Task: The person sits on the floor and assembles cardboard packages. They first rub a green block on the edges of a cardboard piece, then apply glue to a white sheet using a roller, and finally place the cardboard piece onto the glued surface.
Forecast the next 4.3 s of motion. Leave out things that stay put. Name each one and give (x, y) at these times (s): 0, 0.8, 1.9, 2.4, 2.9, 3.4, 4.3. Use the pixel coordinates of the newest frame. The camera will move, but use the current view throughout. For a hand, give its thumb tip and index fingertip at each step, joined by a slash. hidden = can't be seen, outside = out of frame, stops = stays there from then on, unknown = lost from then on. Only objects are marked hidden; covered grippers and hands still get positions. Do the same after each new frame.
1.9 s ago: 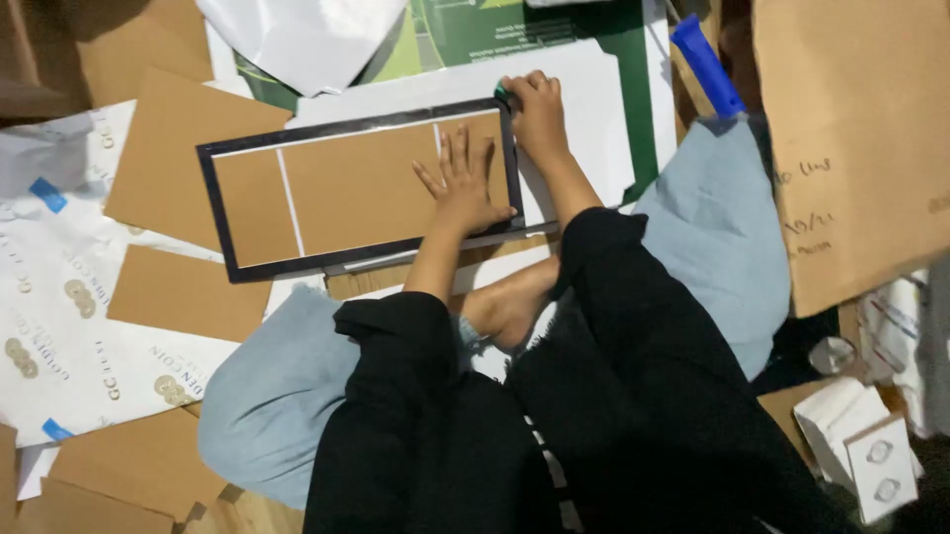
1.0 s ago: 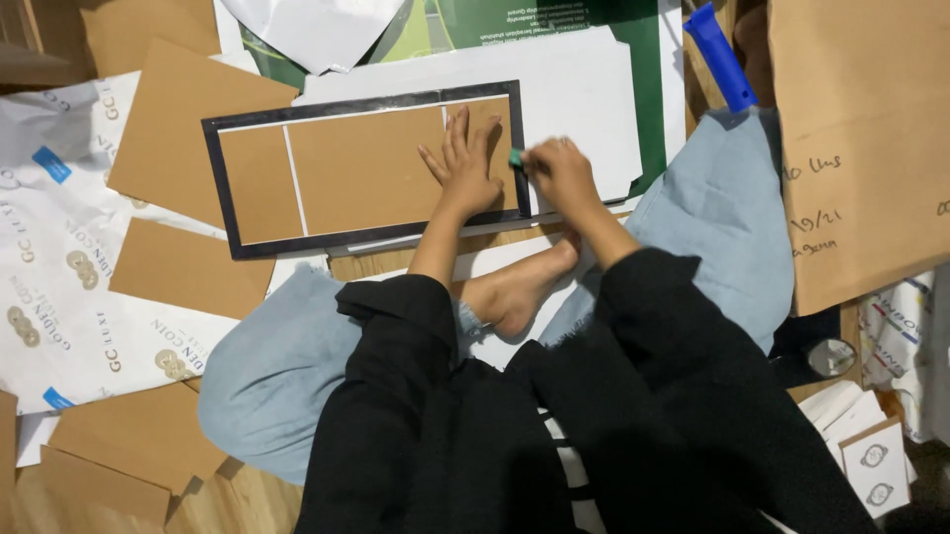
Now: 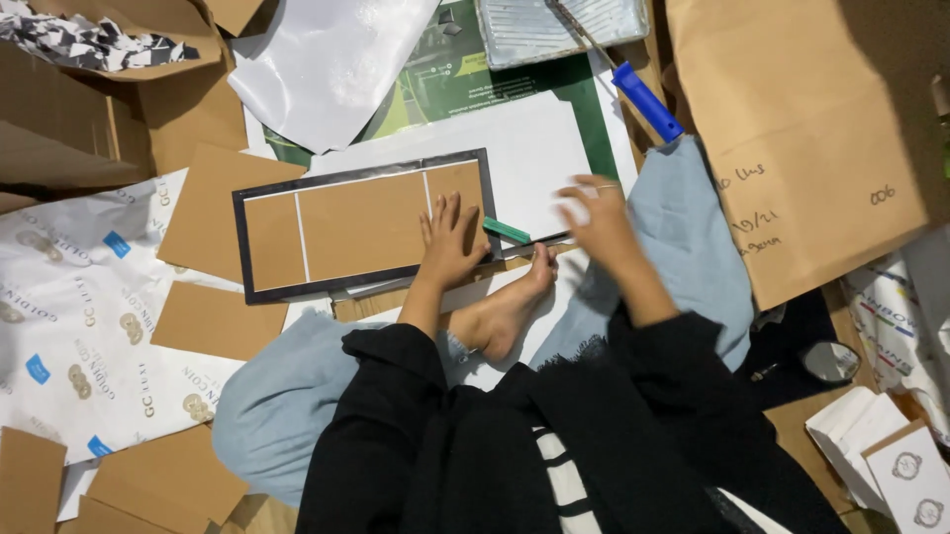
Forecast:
black-edged cardboard panel: (368, 225) (363, 226) (366, 226) (375, 212) stops
green block: (506, 230) (506, 230) (491, 225) (503, 178) (499, 200) (385, 249) (425, 252)
large brown paper bag with handwriting: (802, 136) (803, 134) (718, 133) stops
left hand: (492, 246)/(476, 209) (475, 241)/(474, 212) (399, 278)/(400, 215) (431, 207)/(418, 161) (258, 270)/(237, 268) (276, 290)/(254, 285) (405, 266)/(379, 195)
right hand: (562, 208)/(561, 196) (840, 250)/(847, 235) (505, 238)/(494, 219) (507, 192)/(506, 174) (506, 210)/(500, 196) (398, 250)/(387, 248) (443, 250)/(425, 247)

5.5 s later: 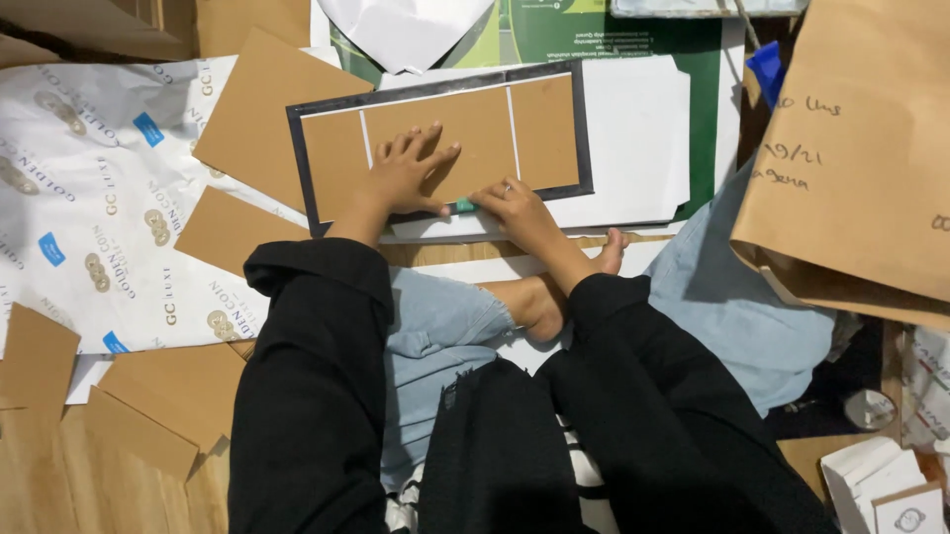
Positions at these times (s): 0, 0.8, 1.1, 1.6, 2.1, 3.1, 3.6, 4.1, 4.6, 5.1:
black-edged cardboard panel: (442, 148) (442, 147) (444, 149) (450, 155) (476, 153) (514, 151) stops
green block: (466, 205) (541, 197) (594, 125) (581, 196) (628, 156) (487, 100) (548, 69) (467, 102) (500, 87) (466, 110)
left hand: (449, 217)/(458, 151) (486, 206)/(472, 160) (492, 208)/(478, 159) (407, 134)/(394, 111) (335, 141)/(325, 143) (458, 176)/(426, 103) (417, 189)/(416, 102) (418, 186)/(416, 111) stops
right hand: (488, 206)/(472, 199) (539, 208)/(543, 190) (590, 136)/(600, 122) (581, 204)/(583, 190) (628, 170)/(642, 157) (500, 109)/(486, 93) (558, 87)/(580, 8) (482, 115)/(469, 104) (502, 93)/(517, 101) (472, 112)/(477, 117)

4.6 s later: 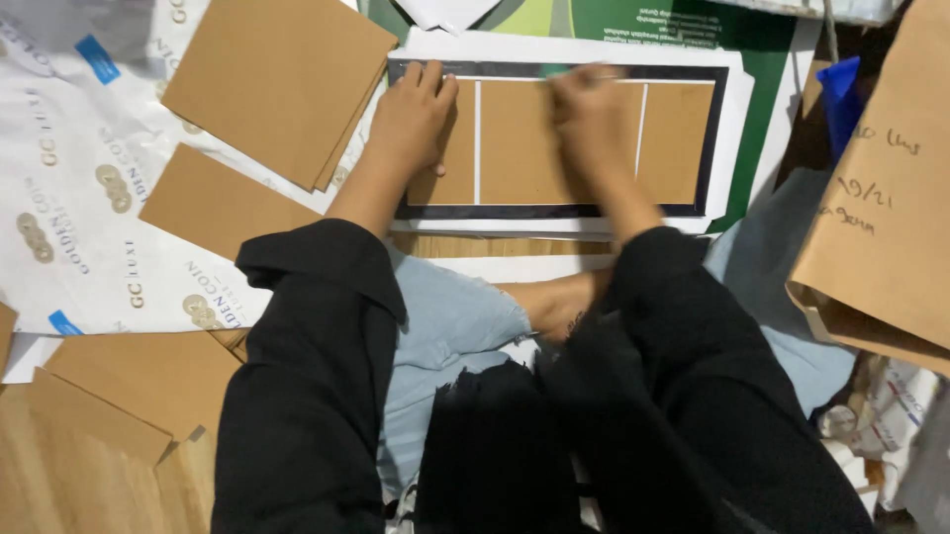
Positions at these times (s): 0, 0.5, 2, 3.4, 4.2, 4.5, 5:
green block: (554, 71) (507, 90) (521, 219) (597, 208) (617, 205) (559, 212) (680, 202)
left hand: (438, 174)/(446, 82) (433, 175)/(450, 83) (500, 190)/(501, 101) (525, 195)/(521, 132) (538, 220)/(521, 133) (535, 212)/(523, 126) (540, 215)/(526, 135)
right hand: (557, 79)/(570, 90) (514, 94)/(518, 100) (519, 234)/(517, 222) (624, 232)/(602, 216) (620, 214)/(618, 212) (576, 230)/(568, 227) (675, 211)/(684, 214)

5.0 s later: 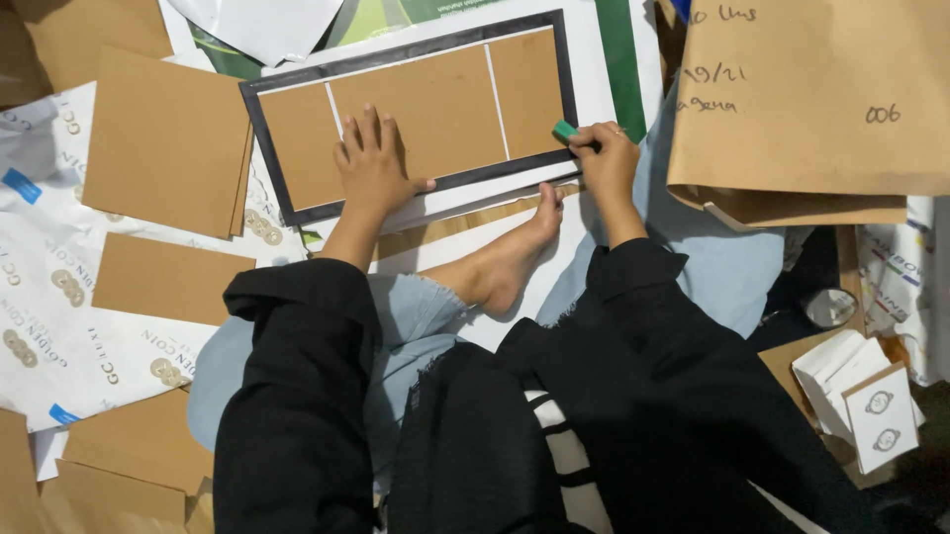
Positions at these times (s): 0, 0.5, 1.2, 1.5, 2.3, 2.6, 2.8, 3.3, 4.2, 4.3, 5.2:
black-edged cardboard panel: (416, 120) (376, 126) (354, 132) (355, 135) (366, 127) (364, 40) outside (336, 129) stops
green block: (568, 133) (587, 122) (493, 88) (486, 78) (566, 90) (562, 96) (561, 97) (549, 107) (450, 27) (444, 12) (453, 32)
left hand: (432, 189)/(389, 120) (390, 198)/(343, 128) (516, 172)/(464, 104) (516, 175)/(462, 106) (393, 127)/(350, 37) (357, 19)/(329, 2) outside (324, 192)/(317, 199) (439, 115)/(409, 73) stops
right hand: (570, 144)/(575, 144) (585, 123)/(595, 111) (518, 101)/(503, 91) (519, 97)/(502, 88) (552, 120)/(572, 81) (575, 119)/(571, 89) (575, 114)/(569, 87) (554, 125)/(557, 107) (468, 45)/(447, 17) (471, 27)/(443, 3) (472, 58)/(454, 28)

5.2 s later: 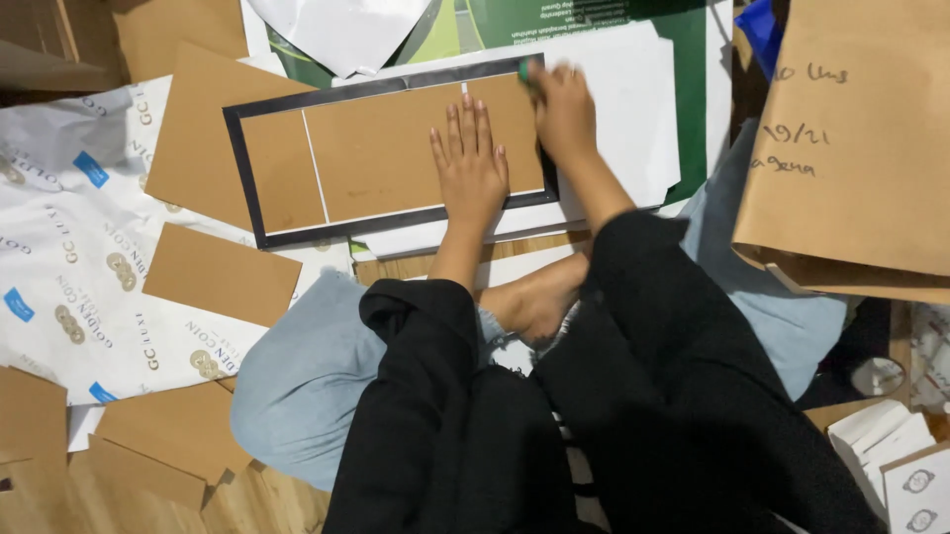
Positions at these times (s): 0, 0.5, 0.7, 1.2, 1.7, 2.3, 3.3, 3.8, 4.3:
black-edged cardboard panel: (393, 151) (400, 152) (397, 148) (457, 142) (469, 176) stops
green block: (527, 70) (590, 168) (608, 163) (572, 179) (601, 135) (437, 102) (431, 105) (575, 96) (477, 129)
left hand: (500, 146)/(480, 102) (346, 131)/(326, 113) (261, 171)/(221, 177) (293, 155)/(292, 168) (415, 150)/(397, 99) (415, 143)/(397, 105) (416, 138)/(396, 102) (409, 138)/(395, 102) (432, 146)/(413, 104)
right hand: (541, 96)/(529, 66) (586, 175)/(615, 149) (613, 170)/(666, 138) (566, 190)/(586, 171) (611, 149)/(612, 99) (455, 111)/(447, 103) (447, 117)/(441, 113) (592, 103)/(586, 106) (486, 142)/(480, 134)

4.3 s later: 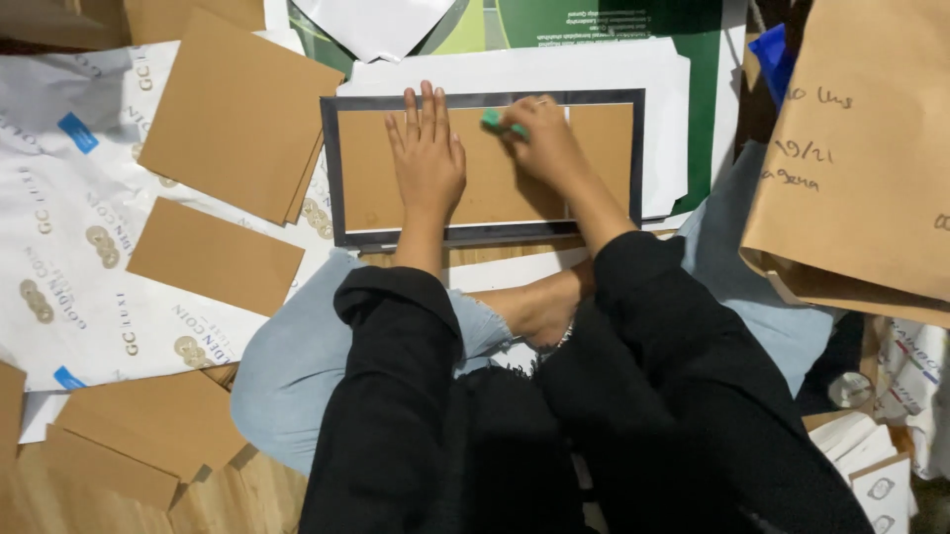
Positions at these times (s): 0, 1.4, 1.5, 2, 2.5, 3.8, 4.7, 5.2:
green block: (499, 122) (481, 89) (454, 97) (547, 81) (521, 106) (465, 96) (507, 123) (588, 117)
left hand: (454, 134)/(439, 89) (452, 136)/(440, 90) (453, 133)/(440, 92) (459, 137)/(454, 100) (461, 136)/(456, 99) (463, 138)/(443, 100) (517, 150)/(485, 96) (521, 153)/(492, 98)
right hand: (506, 135)/(501, 127) (485, 117)/(478, 99) (459, 121)/(455, 110) (551, 86)/(568, 48) (523, 114)/(513, 95) (467, 103)/(468, 103) (508, 133)/(512, 125) (594, 126)/(590, 115)

